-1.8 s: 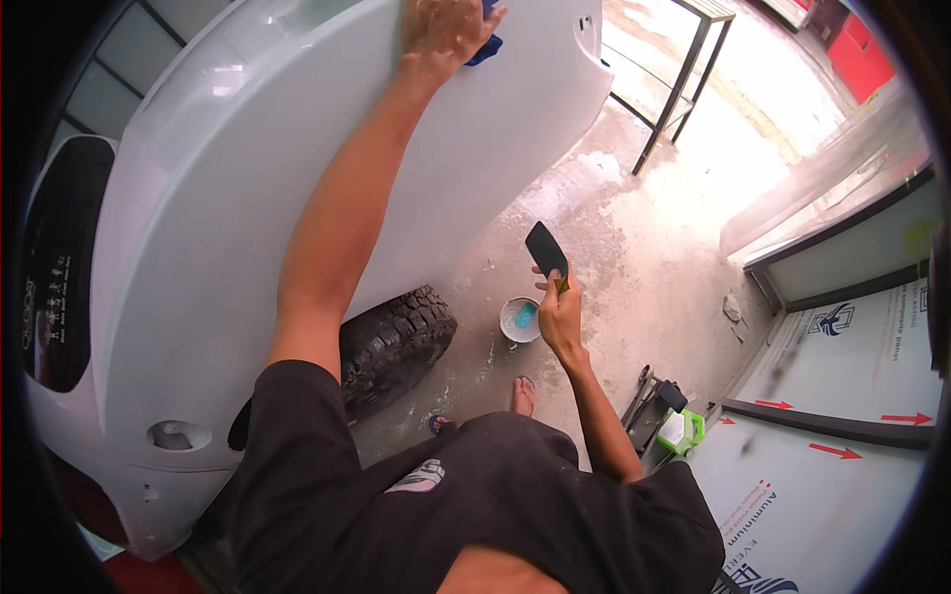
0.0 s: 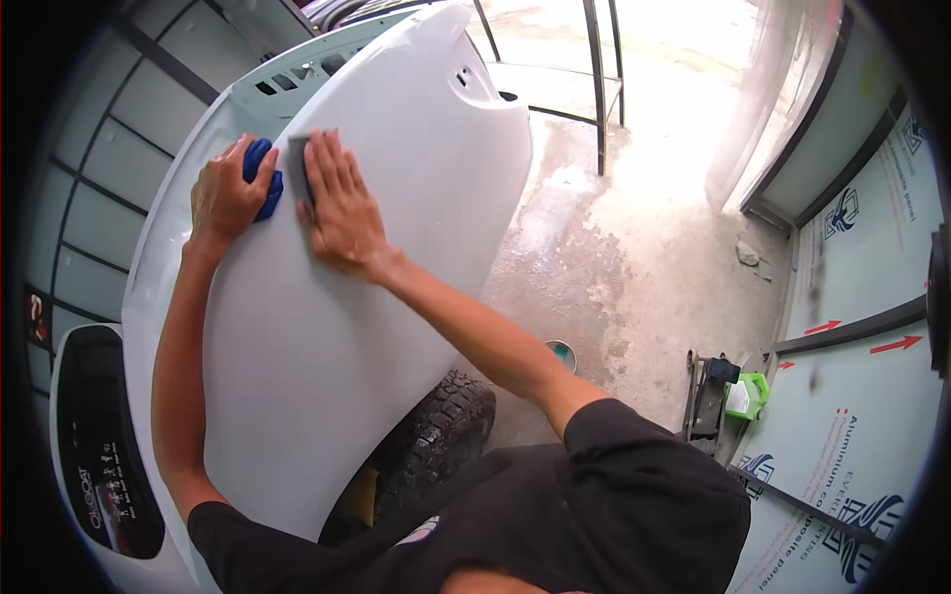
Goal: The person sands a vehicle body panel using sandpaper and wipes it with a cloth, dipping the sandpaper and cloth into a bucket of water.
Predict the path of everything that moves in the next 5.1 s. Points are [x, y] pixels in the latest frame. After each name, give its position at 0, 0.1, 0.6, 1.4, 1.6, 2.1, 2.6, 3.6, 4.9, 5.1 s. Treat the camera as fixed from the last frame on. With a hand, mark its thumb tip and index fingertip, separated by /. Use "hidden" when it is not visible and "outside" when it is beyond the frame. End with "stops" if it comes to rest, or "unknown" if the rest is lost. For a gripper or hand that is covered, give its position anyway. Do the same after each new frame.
blue microfiber cloth: [263, 178] [248, 182] [259, 180] [264, 174] [263, 177] [262, 177] [261, 177] [259, 180] [234, 192] [230, 196]
dark gray sandpaper: [302, 175] [332, 151] [385, 33] [401, 25] [424, 13] [416, 56] [395, 152] [433, 98] [460, 207] [505, 123]
left hand: [279, 136]/[262, 139] [258, 146]/[245, 150] [266, 143]/[249, 151] [272, 140]/[255, 147] [270, 142]/[254, 152] [271, 139]/[259, 160] [269, 137]/[258, 156] [271, 142]/[249, 146] [244, 159]/[219, 154] [236, 158]/[221, 155]
right hand: [319, 144]/[345, 89] [333, 154]/[339, 98] [379, 47]/[381, 34] [408, 23]/[416, 28] [419, 20]/[427, 14] [400, 71]/[421, 38] [384, 137]/[407, 89] [404, 149]/[436, 106] [451, 199]/[480, 172] [488, 142]/[511, 128]

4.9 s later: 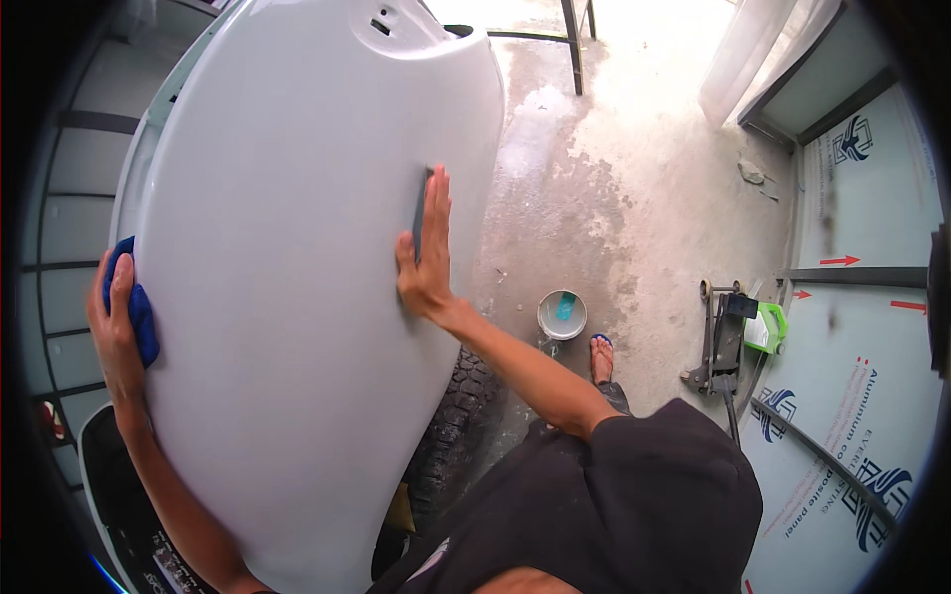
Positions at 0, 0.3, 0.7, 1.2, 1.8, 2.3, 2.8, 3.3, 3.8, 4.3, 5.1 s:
blue microfiber cloth: [134, 301] [133, 307] [130, 313] [135, 313] [130, 323] [137, 306] [138, 294] [139, 290] [130, 284] [878, 112] hidden
dark gray sandpaper: [422, 212] [463, 68] [471, 57] [439, 158] [486, 40] [474, 91] [391, 228] [433, 131] [604, 194] hidden hidden
left hand: [121, 267]/[104, 257] [113, 270]/[107, 255] [115, 276]/[108, 263] [117, 275]/[110, 262] [114, 277]/[115, 264] [120, 267]/[110, 256] [125, 258]/[113, 241] [147, 267]/[135, 232] [136, 250]/[109, 218] unknown
right hand: [407, 205]/[440, 151] [444, 102]/[474, 72] [453, 83]/[475, 56] [440, 130]/[465, 91] [469, 69]/[481, 53] [450, 112]/[476, 85] [384, 214]/[409, 140] [412, 150]/[449, 101] [616, 181]/[599, 197] [720, 178]/[703, 191] [726, 213]/[718, 225]

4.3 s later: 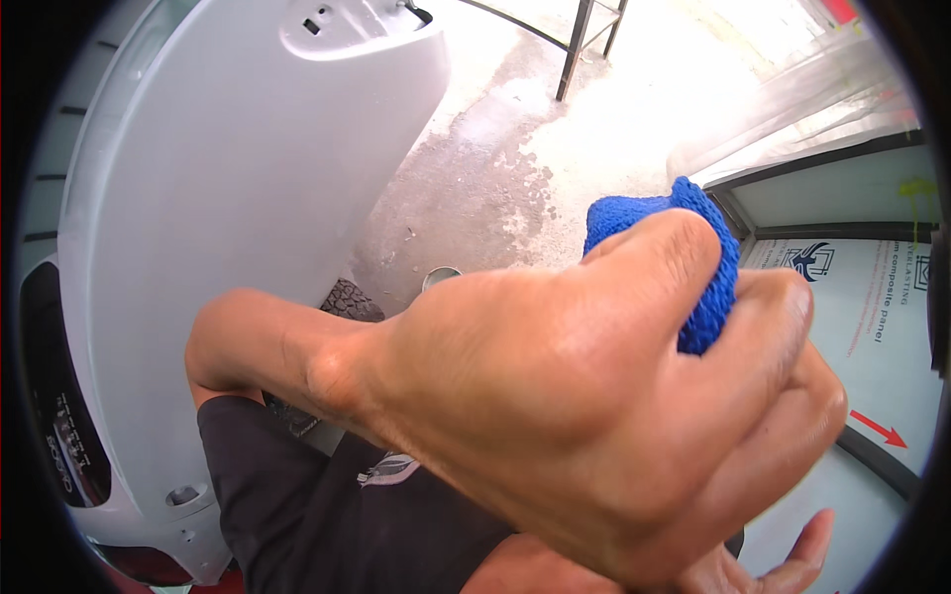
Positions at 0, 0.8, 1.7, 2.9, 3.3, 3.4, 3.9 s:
blue microfiber cloth: [676, 252] [858, 177] [187, 22] hidden hidden hidden [162, 40]
dark gray sandpaper: hidden hidden [629, 256] [513, 241] [499, 190] [496, 179] [464, 74]
left hand: [649, 388]/[719, 417] [903, 269]/[888, 229] outside/[175, 0] unknown
right hand: [625, 230]/[604, 235] [621, 263]/[610, 270] [626, 256]/[624, 254] [513, 240]/[515, 240] [514, 244]/[517, 243] [515, 240]/[519, 238] [473, 79]/[462, 83]

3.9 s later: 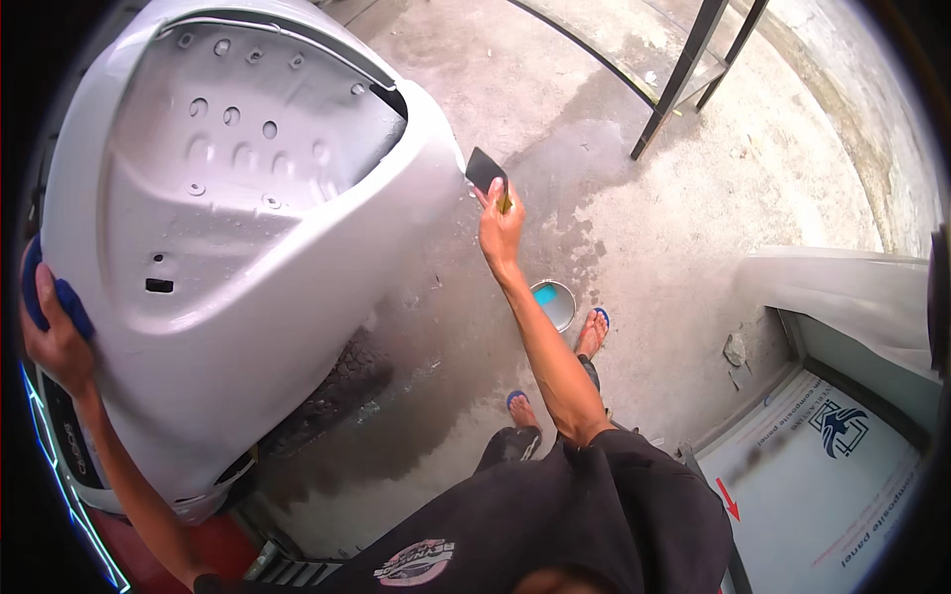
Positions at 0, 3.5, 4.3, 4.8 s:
blue microfiber cloth: [50, 290] [89, 126] [103, 106] [111, 74]
dark gray sandpaper: [486, 175] [431, 128] [422, 116] [417, 118]
right hand: [495, 189]/[483, 184] [417, 137]/[440, 95] [406, 134]/[425, 96] [405, 128]/[422, 86]

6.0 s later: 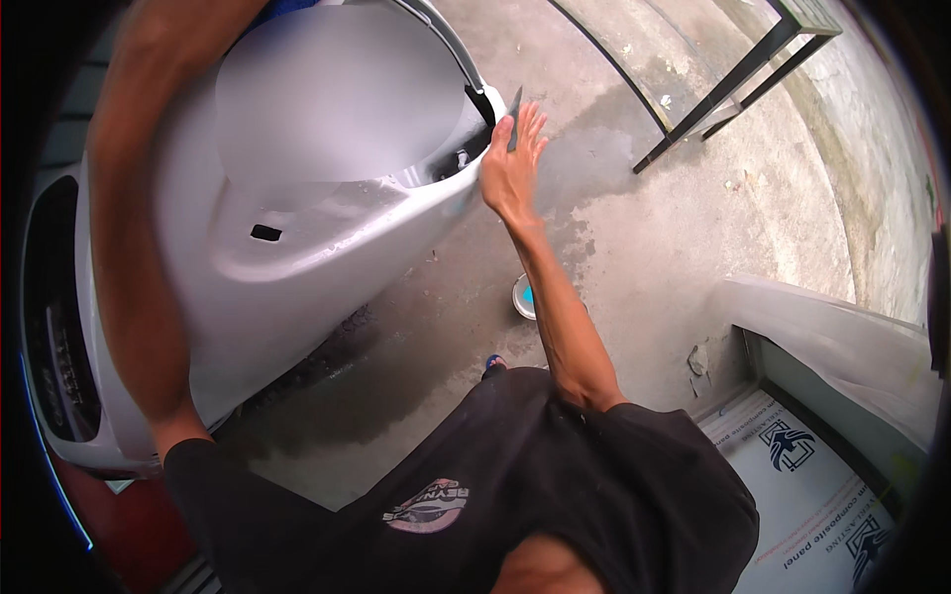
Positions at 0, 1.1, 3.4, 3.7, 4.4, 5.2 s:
blue microfiber cloth: [285, 7] hidden [281, 2] [278, 2] outside outside
dark gray sandpaper: [514, 117] [475, 166] [509, 121] [507, 108] [512, 138] [515, 105]
right hand: [479, 144]/[520, 115] [444, 187]/[495, 143] [487, 131]/[509, 94] [495, 134]/[517, 107] [498, 135]/[518, 104] [506, 135]/[511, 120]

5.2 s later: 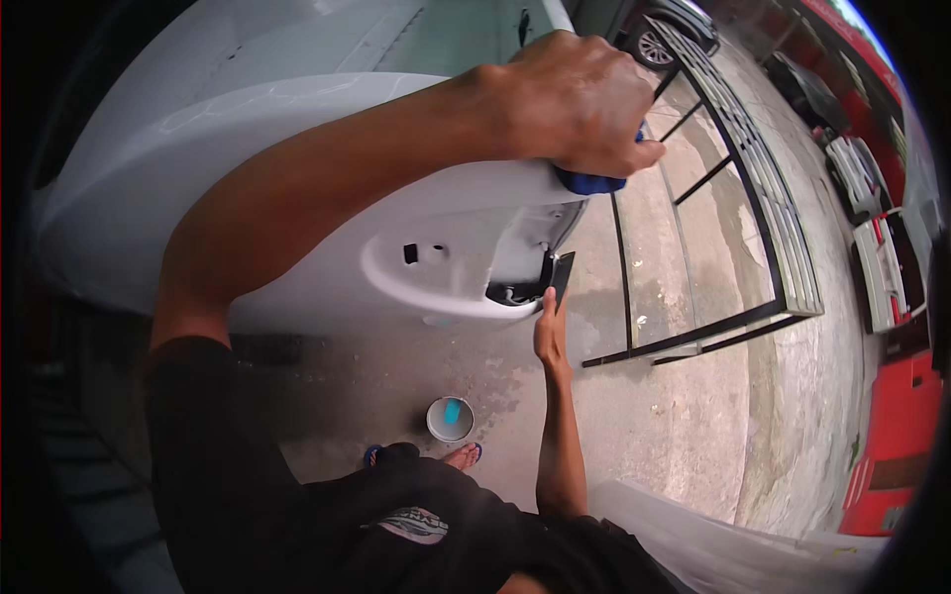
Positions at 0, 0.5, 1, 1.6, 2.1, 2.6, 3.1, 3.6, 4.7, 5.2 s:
blue microfiber cloth: [597, 175] [635, 156] [653, 175] [614, 176] [600, 176] [598, 173] [582, 147] [534, 101] [541, 104] [531, 99]
dark gray sandpaper: [562, 278] [573, 288] [584, 297] [564, 296] [564, 274] [554, 301] [559, 278] [560, 282] [539, 315] [555, 278]
left hand: [645, 148]/[600, 113] [584, 136]/[575, 126] [641, 172]/[639, 159] [640, 153]/[614, 126] [646, 149]/[599, 121] [640, 142]/[589, 113] [657, 158]/[611, 115] [611, 102]/[583, 61] [604, 95]/[572, 66] [594, 87]/[572, 58]
right hand: [544, 296]/[548, 285] [570, 280]/[583, 276] [574, 304]/[586, 301] [555, 292]/[568, 289] [550, 291]/[554, 281] [547, 289]/[557, 281] [543, 293]/[560, 280] [545, 299]/[553, 287] [557, 308]/[558, 290] [550, 295]/[547, 281]

